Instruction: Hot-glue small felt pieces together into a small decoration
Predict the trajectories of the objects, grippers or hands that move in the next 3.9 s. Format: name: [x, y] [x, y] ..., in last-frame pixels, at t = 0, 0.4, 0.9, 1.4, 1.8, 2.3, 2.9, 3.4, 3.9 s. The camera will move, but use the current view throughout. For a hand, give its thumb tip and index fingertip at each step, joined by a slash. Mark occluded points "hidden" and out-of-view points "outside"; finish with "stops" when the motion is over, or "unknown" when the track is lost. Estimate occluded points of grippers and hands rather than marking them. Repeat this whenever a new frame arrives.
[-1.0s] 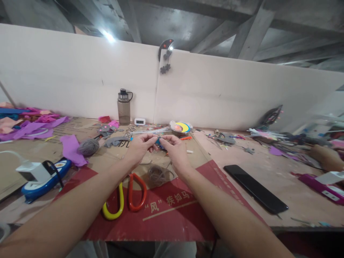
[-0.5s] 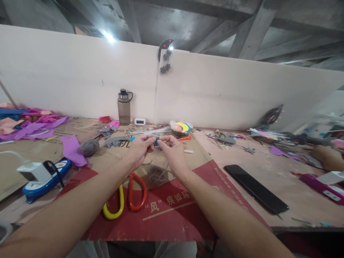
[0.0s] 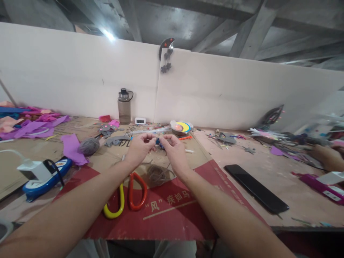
small blue and grey felt decoration: [158, 142] [158, 142] [159, 142] [160, 141] [157, 142] [159, 141] [153, 139] [141, 132] [140, 129]
left hand: [157, 138]/[157, 140] [158, 139]/[158, 139] [159, 139]/[159, 140] [160, 140]/[161, 141] [158, 139]/[156, 142] [160, 139]/[159, 138] [154, 136]/[152, 137] [141, 131]/[140, 131] [139, 128]/[138, 128]
right hand: [162, 138]/[161, 140] [161, 138]/[161, 141] [162, 138]/[162, 141] [163, 139]/[163, 142] [159, 141]/[160, 143] [163, 139]/[163, 140] [159, 143]/[161, 139] [155, 150]/[155, 158] [170, 152]/[172, 154]

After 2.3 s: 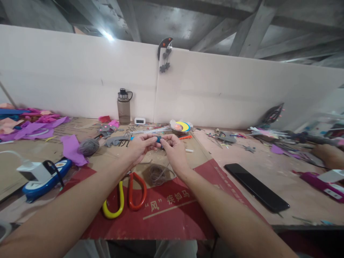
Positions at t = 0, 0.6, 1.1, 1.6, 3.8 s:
small blue and grey felt decoration: [159, 140] [152, 139] [141, 132] [140, 129] [143, 132]
blue hot glue gun: hidden hidden [173, 147] [169, 147] [167, 132]
left hand: [159, 139]/[159, 137] [153, 136]/[152, 137] [140, 131]/[139, 131] [139, 128]/[137, 128] [143, 130]/[141, 131]
right hand: [162, 139]/[162, 140] [158, 143]/[160, 139] [155, 150]/[155, 158] [170, 152]/[171, 154] [164, 141]/[164, 131]

